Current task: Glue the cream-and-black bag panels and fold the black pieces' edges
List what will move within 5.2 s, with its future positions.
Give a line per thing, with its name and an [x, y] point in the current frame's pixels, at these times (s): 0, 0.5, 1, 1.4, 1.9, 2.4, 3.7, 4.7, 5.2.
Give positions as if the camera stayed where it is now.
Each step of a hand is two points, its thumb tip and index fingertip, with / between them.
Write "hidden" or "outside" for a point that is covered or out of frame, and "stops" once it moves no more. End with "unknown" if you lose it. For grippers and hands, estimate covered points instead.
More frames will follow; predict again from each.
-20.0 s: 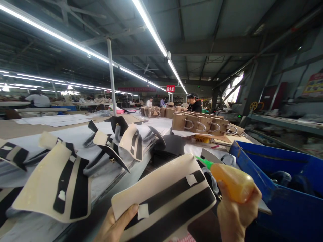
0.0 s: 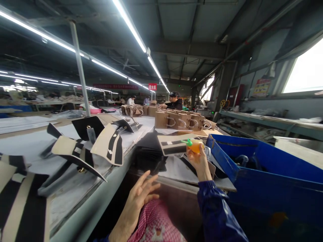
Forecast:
amber glue bottle with green nozzle: [196, 147] [209, 160] [220, 180] [210, 167] [229, 183] [215, 191] [184, 183] hidden hidden
cream-and-black bag panel: [177, 143] [184, 140] stops
cream-and-black bag panel: [194, 168] [194, 168] [194, 168] [194, 168] [194, 182] [170, 206] [150, 198] [156, 188] [156, 191]
left hand: [151, 178]/[149, 171] [153, 186]/[154, 182] [158, 190]/[158, 186] [158, 190]/[158, 188] [166, 182]/[163, 173] [156, 193]/[159, 194] [150, 194]/[153, 187] [148, 192]/[153, 181] [143, 194]/[148, 184]
right hand: [198, 141]/[193, 140] [212, 159]/[206, 158] [223, 176]/[218, 174] [213, 165]/[209, 164] [230, 180]/[222, 176] [215, 190]/[208, 184] [172, 195]/[187, 165] unknown

